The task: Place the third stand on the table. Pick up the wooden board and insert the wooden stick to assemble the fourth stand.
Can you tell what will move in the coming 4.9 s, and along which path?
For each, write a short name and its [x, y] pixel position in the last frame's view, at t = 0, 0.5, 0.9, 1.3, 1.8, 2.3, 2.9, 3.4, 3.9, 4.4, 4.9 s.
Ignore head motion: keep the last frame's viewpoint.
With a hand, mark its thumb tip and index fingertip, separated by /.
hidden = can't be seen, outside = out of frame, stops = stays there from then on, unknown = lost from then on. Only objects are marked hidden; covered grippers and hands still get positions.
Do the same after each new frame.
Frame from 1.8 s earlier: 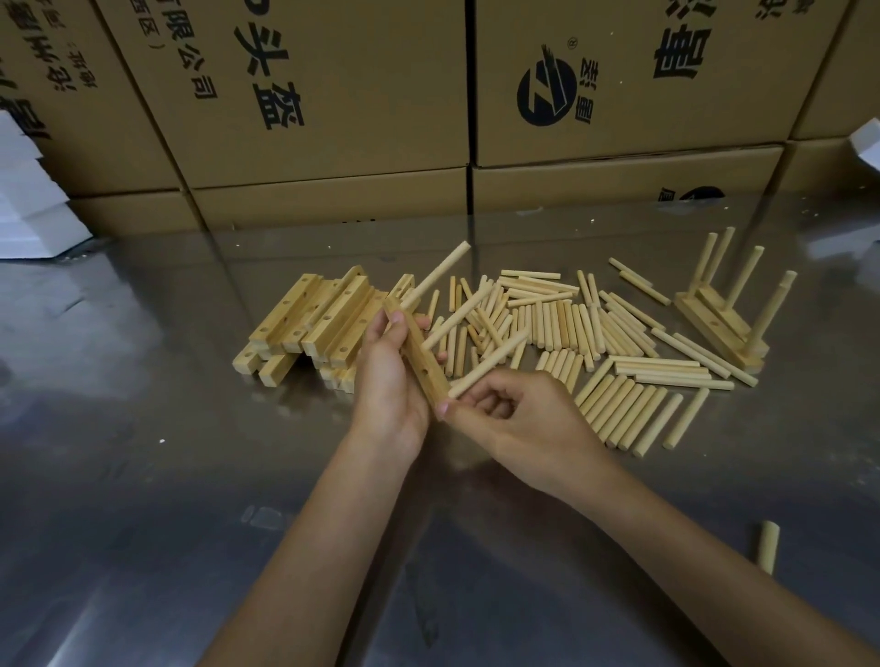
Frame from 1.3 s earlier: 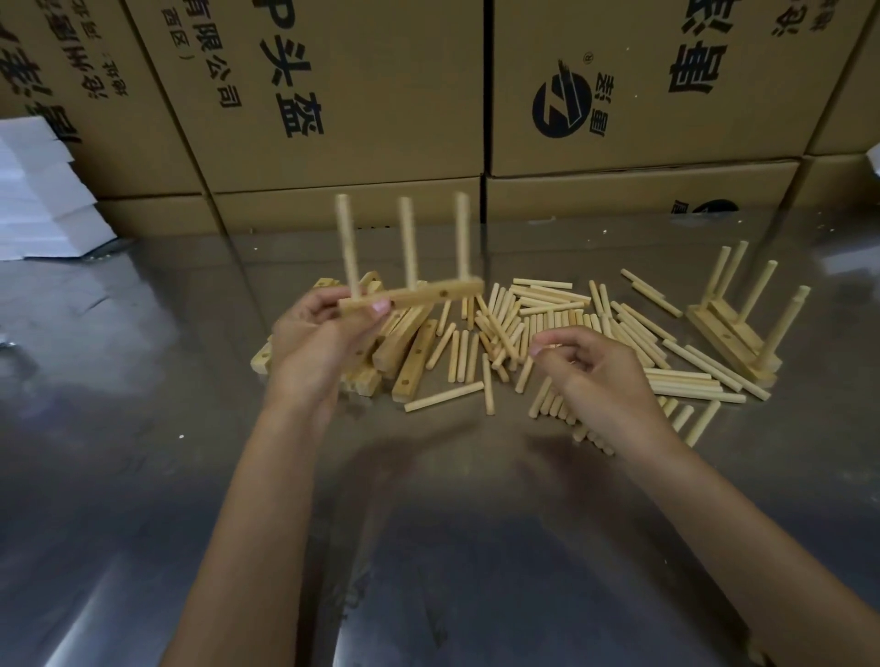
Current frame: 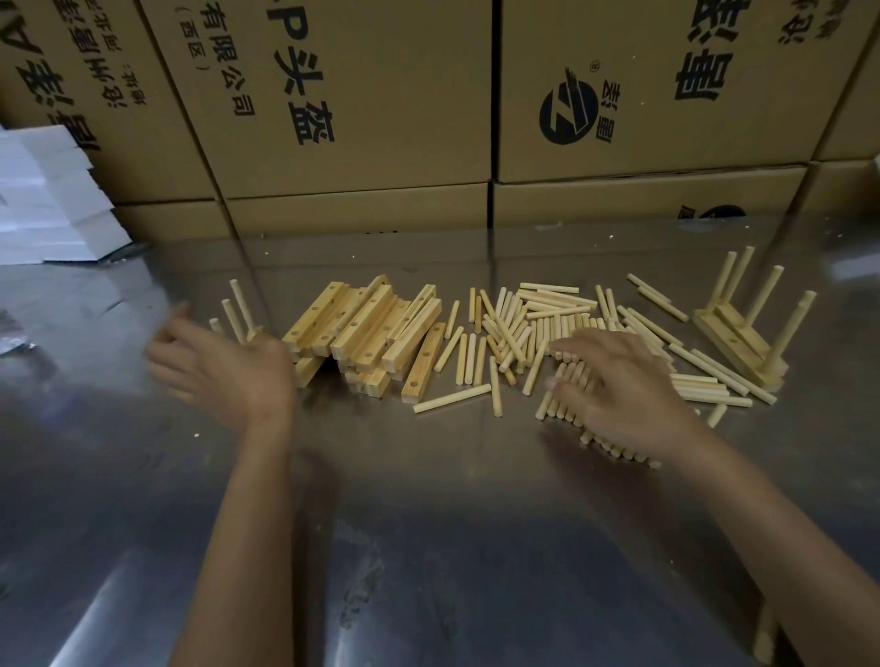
wooden dowel: [766, 635] [766, 635] [775, 582] [681, 456] [738, 446] stops
wooden board with holes: hidden hidden hidden hidden hidden [500, 305] [478, 376] [482, 382] [487, 385] [485, 390] [484, 398]
wooden dowel: hidden hidden hidden hidden hidden hidden hidden [606, 365] [556, 339] [559, 353] [553, 365]
left hand: [252, 348]/[188, 310] [500, 367]/[510, 339] [813, 603]/[752, 546] [638, 442]/[628, 421] [398, 354]/[392, 330] [479, 346]/[495, 333] [485, 328]/[523, 356] [491, 344]/[527, 357] [505, 348]/[529, 334] [505, 356]/[524, 336] [504, 369]/[522, 347]
right hand: [549, 378]/[545, 345] [567, 378]/[565, 347] [626, 315]/[615, 315] [628, 327]/[614, 326] [560, 377]/[552, 373] [526, 355]/[512, 354] [541, 372]/[541, 356] [605, 352]/[603, 353] [561, 349]/[548, 333] [560, 358]/[545, 358] [555, 361]/[542, 362]

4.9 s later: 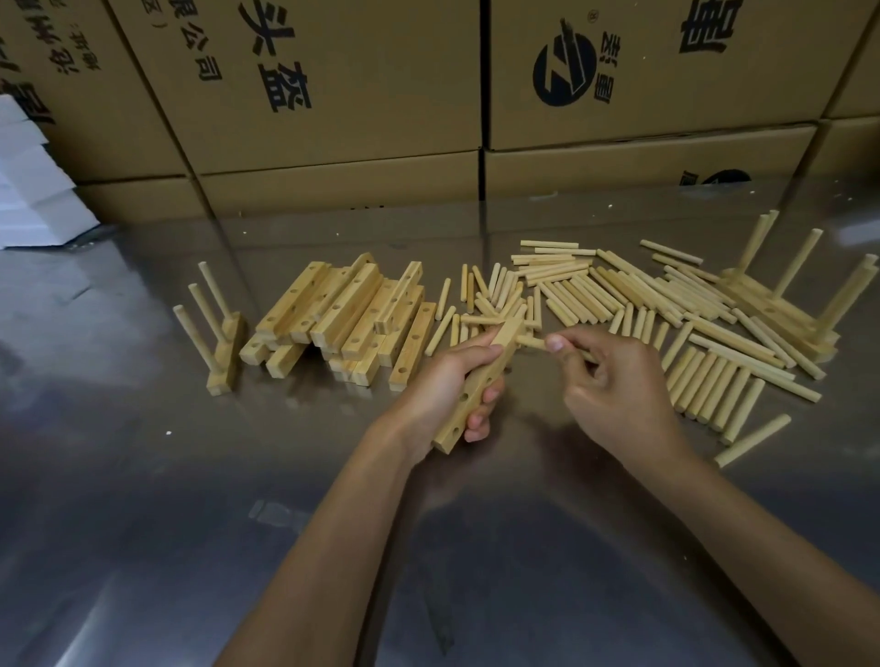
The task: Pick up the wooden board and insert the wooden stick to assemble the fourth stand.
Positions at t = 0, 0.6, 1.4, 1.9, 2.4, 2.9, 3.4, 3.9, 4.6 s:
wooden board with holes: [478, 384] [476, 376] [444, 359] [434, 358] [452, 359] [463, 362] [473, 364] [471, 362] [419, 358]
wooden dowel: [553, 347] [548, 341] [503, 309] [489, 302] [516, 289] [526, 295] [542, 302] [546, 303] [455, 286]
wooden dowel: hidden hidden hidden [613, 353] [510, 340] [506, 352] [508, 356] [524, 358] [465, 323]
left hand: [500, 352]/[519, 327] [497, 343]/[523, 322] [450, 317]/[454, 293] [436, 320]/[437, 298] [459, 321]/[484, 336] [470, 318]/[500, 334] [481, 317]/[505, 339] [484, 316]/[510, 338] [415, 321]/[443, 331]
right hand: [555, 342]/[540, 344] [548, 342]/[536, 345] [604, 339]/[611, 345] [576, 359]/[613, 361] [534, 359]/[516, 344] [523, 356]/[504, 333] [523, 360]/[508, 349] [517, 357]/[507, 347] [565, 373]/[572, 373]

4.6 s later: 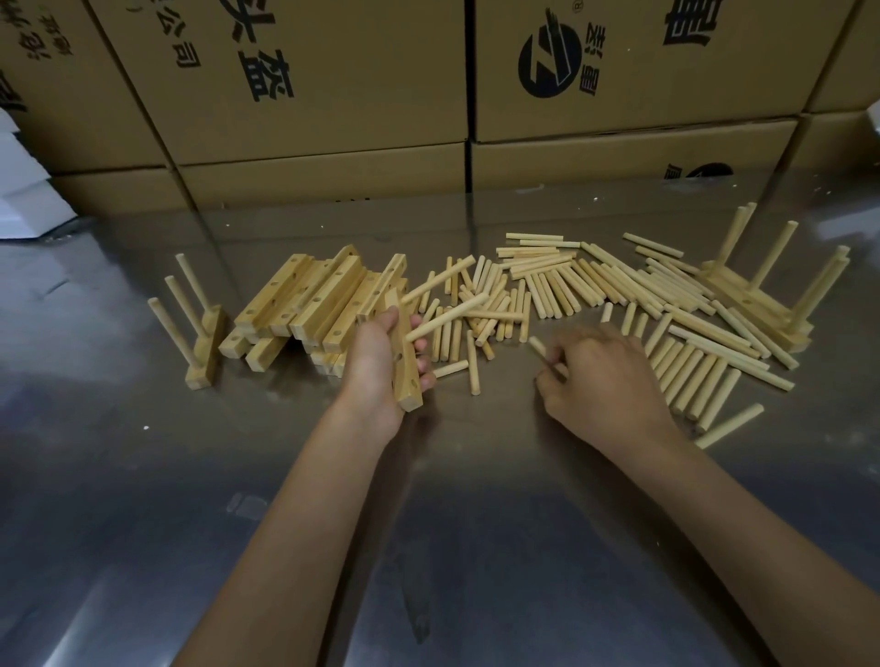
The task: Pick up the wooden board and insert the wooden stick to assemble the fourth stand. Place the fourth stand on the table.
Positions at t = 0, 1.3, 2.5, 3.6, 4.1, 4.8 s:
wooden board with holes: [401, 351] [422, 338] [394, 333] [216, 407] [174, 406] [180, 406]
wooden dowel: [437, 279] [485, 270] [434, 256] [126, 360] [87, 372] [106, 380]
wooden dowel: [447, 316] [483, 327] [447, 301] [192, 352] [149, 365] [152, 364]
wooden dowel: [547, 355] [458, 393] [467, 350] [256, 339] [202, 357] [206, 363]
left hand: [397, 314]/[425, 324] [418, 291]/[452, 295] [390, 287]/[423, 291] unknown
right hand: [546, 365]/[553, 366] [474, 389]/[442, 387] [468, 358]/[489, 322] [271, 400]/[289, 401] [227, 390]/[227, 373] [520, 330]/[508, 335]

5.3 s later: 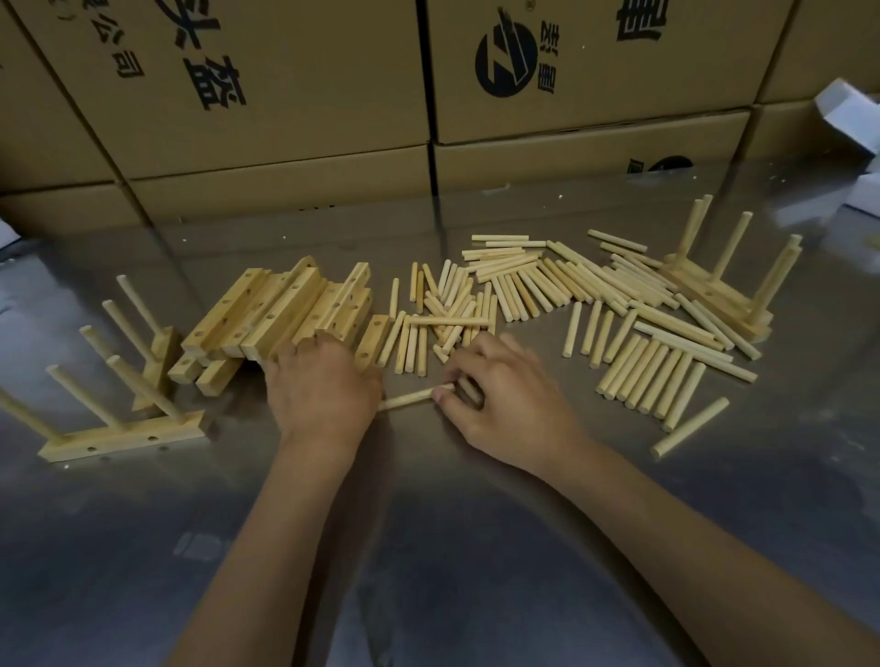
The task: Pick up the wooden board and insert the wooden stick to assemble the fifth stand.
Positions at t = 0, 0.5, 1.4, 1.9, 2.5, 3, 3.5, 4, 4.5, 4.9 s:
wooden board with holes: hidden [387, 284] [477, 368] [476, 390] [478, 389] [475, 390] [440, 371] [432, 369] [450, 375] [453, 384]
wooden dowel: [467, 389] [480, 370] [552, 324] [542, 334] [551, 346] [549, 347] [493, 311] [484, 300] [511, 306] [521, 323]
wooden dowel: hidden hidden hidden hidden hidden hidden [599, 353] [517, 352] [491, 364] [492, 375]
left hand: [368, 357]/[329, 354] [395, 303]/[394, 307] [493, 329]/[519, 319] [494, 314]/[520, 326] [505, 324]/[526, 305] [503, 325]/[525, 310] [449, 317]/[458, 302] [440, 310]/[460, 330] [462, 311]/[482, 327] [466, 320]/[471, 318]
right hand: [434, 385]/[443, 378] [465, 388]/[467, 377] [545, 329]/[535, 322] [534, 338]/[518, 315] [534, 338]/[514, 344] [528, 332]/[517, 345] [573, 354]/[576, 347] [528, 358]/[509, 347] [505, 374]/[476, 356] [506, 378]/[478, 370]

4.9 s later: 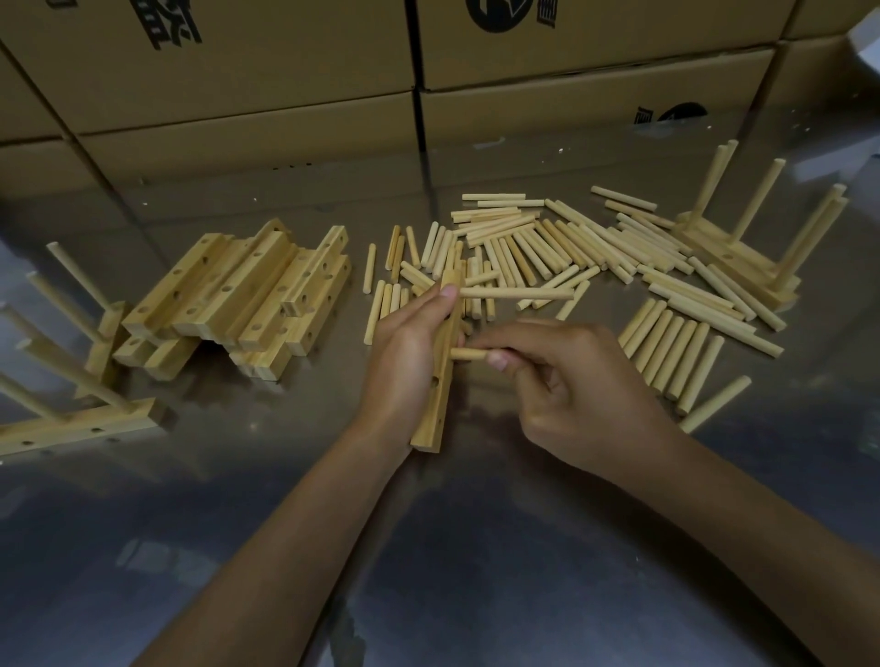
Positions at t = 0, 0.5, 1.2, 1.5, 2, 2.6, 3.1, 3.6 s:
wooden board with holes: [439, 363] [396, 345] [397, 344] [396, 344] [395, 344] [396, 341] [402, 352] [399, 351]
wooden dowel: [516, 293] [444, 265] [444, 261] [448, 266] [437, 257] [417, 238] [430, 255] [426, 260]
wooden dowel: [481, 355] [454, 313] [458, 309] [460, 315] [454, 309] [436, 279] [449, 298] [452, 307]
wooden dowel: hidden hidden [446, 384] [449, 384] [449, 386] [498, 329] [476, 358] [480, 365]
left hand: [451, 290]/[458, 288] [387, 276]/[406, 282] [388, 275]/[411, 283] [389, 275]/[411, 281] [375, 276]/[412, 285] [365, 279]/[398, 283] [376, 286]/[407, 289] [364, 290]/[385, 289]
right hand: [498, 358]/[465, 349] [626, 290]/[641, 316] [455, 391]/[428, 377] [462, 384]/[435, 367] [466, 386]/[439, 382] [488, 336]/[483, 326] [462, 369]/[469, 359] [462, 366]/[471, 364]

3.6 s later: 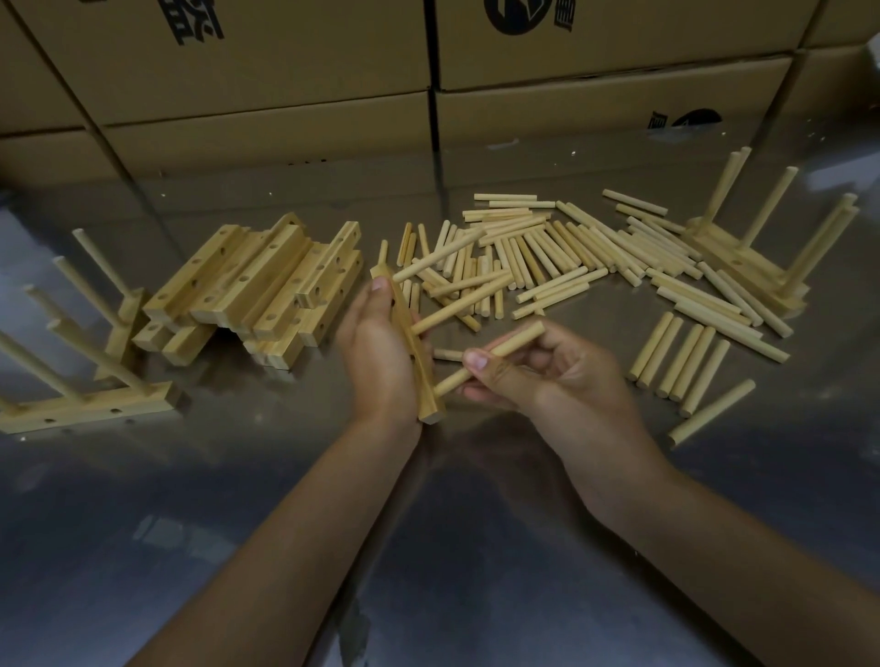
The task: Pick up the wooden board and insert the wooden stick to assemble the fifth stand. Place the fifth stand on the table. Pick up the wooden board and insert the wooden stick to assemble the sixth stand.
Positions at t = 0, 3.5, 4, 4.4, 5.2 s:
wooden board with holes: [410, 344] [133, 397] stops
wooden dowel: [439, 256] [45, 334] stops
wooden dowel: [462, 303] [87, 354] stops
wooden dowel: [490, 358] [135, 373] stops
wooden board with holes: hidden [385, 221] [368, 306] [396, 315] [426, 337]
wooden dowel: hidden [461, 346] [436, 346] [477, 278] [507, 284]
left hand: [377, 284]/[396, 285] [390, 287]/[429, 296] [345, 270]/[384, 274] [384, 249]/[422, 267] [447, 265]/[466, 243]
right hand: [471, 360]/[480, 358] [398, 220]/[441, 272] [446, 340]/[442, 316] [503, 302]/[480, 282] [507, 285]/[487, 283]

